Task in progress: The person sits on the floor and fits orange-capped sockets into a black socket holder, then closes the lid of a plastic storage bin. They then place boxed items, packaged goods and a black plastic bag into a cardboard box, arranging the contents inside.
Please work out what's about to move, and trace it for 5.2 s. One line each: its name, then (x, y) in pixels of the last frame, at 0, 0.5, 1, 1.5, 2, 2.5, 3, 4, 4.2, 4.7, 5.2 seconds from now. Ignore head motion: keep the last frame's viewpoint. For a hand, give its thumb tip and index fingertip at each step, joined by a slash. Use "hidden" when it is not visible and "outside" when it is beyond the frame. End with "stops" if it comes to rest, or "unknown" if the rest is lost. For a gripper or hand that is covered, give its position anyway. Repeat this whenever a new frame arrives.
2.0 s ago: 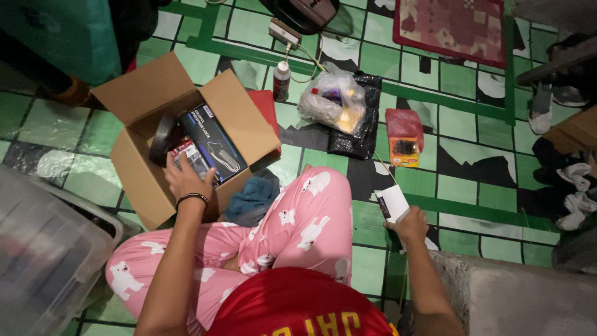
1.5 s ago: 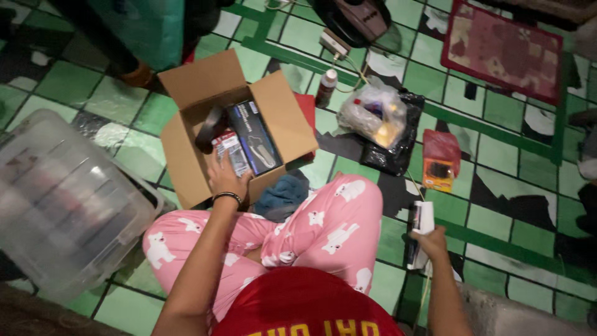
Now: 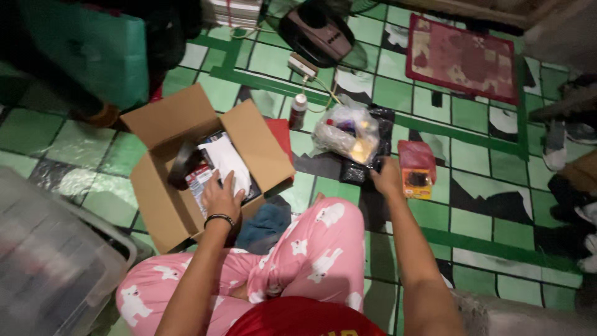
orange blister pack: (417, 184) (427, 191) (418, 183) (428, 186) (377, 170) (196, 200) (192, 211) stops
small clear plastic bundle: (334, 140) (334, 140) (334, 140) (334, 140) (334, 140) (334, 140) (334, 140) (334, 140) (334, 140) (336, 147) (328, 160)
red and silver blister pack: (203, 188) (212, 179) (205, 191) stops
left hand: (243, 192)/(232, 172) (242, 199)/(231, 178) (241, 202)/(236, 191) (239, 204)/(232, 192) (228, 209)/(217, 204) (251, 238)/(241, 219) (245, 231)/(234, 214) (248, 216)/(238, 201) (247, 217)/(238, 201) (244, 217)/(238, 202) (248, 213)/(241, 197)
right hand: (370, 171)/(380, 159) (411, 197)/(435, 187) (403, 187)/(429, 183) (414, 178)/(448, 189) (362, 175)/(367, 170) (201, 217)/(187, 193) (259, 167)/(252, 148) (366, 178)/(393, 161) (367, 164)/(387, 145) (341, 146)/(346, 140) (338, 158)/(333, 156)

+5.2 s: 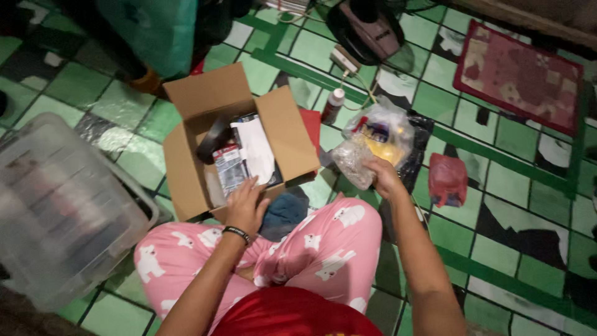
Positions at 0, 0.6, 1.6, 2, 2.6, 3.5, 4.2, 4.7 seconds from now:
small clear plastic bundle: (354, 162) (254, 177) (216, 176) (229, 158) (204, 143) (201, 127) (204, 132) (208, 128)
left hand: (267, 201)/(263, 185) (244, 192)/(230, 178) (204, 202)/(195, 184) (213, 201)/(205, 196) (220, 198)/(213, 191) (218, 186)/(205, 174) (200, 155)/(194, 134) (209, 159)/(191, 135)
right hand: (365, 163)/(360, 159) (250, 191)/(257, 171) (213, 184)/(221, 165) (228, 163)/(235, 149) (199, 133)/(201, 121) (192, 155)/(192, 133) (341, 160)/(340, 156) (335, 184)/(334, 174)

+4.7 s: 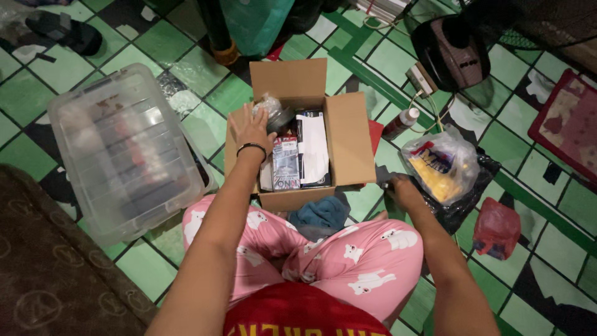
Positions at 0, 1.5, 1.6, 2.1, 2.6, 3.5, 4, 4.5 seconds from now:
clear plastic bag of yellow packets: (441, 165) (441, 165) (441, 165) (441, 165) (441, 165) (441, 157) (411, 175) (408, 177)
left hand: (275, 136)/(264, 108) (233, 181)/(224, 161) (210, 192)/(194, 168) (193, 198)/(176, 186) (207, 191)/(192, 182) (294, 192)/(300, 180) stops
right hand: (386, 191)/(388, 181) (427, 171)/(433, 170) (397, 172)/(403, 166) (215, 163)/(211, 153) (260, 170)/(253, 154) (450, 168)/(482, 159) (427, 197)/(436, 185) (408, 184)/(424, 177)

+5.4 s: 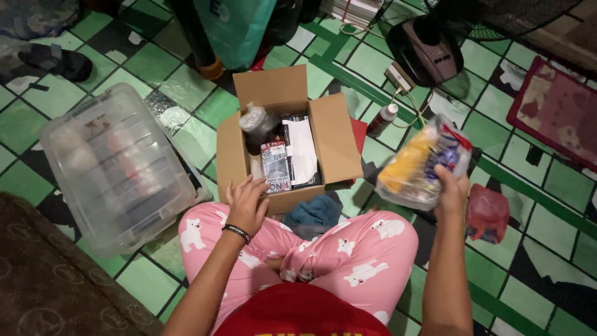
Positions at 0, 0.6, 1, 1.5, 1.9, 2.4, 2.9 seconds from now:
clear plastic bag of yellow packets: (425, 164) (279, 150) (281, 147) (286, 147) (285, 149) (289, 146) (289, 145)
left hand: (267, 201)/(267, 187) (284, 179)/(280, 152) (298, 173)/(291, 144) (305, 167)/(305, 140) (304, 161)/(310, 138) (317, 167)/(313, 136) (317, 169)/(312, 136)
right hand: (438, 169)/(444, 155) (291, 159)/(301, 145) (301, 161)/(312, 142) (314, 159)/(311, 142) (323, 162)/(324, 149) (406, 193)/(413, 186) (423, 194)/(460, 206)

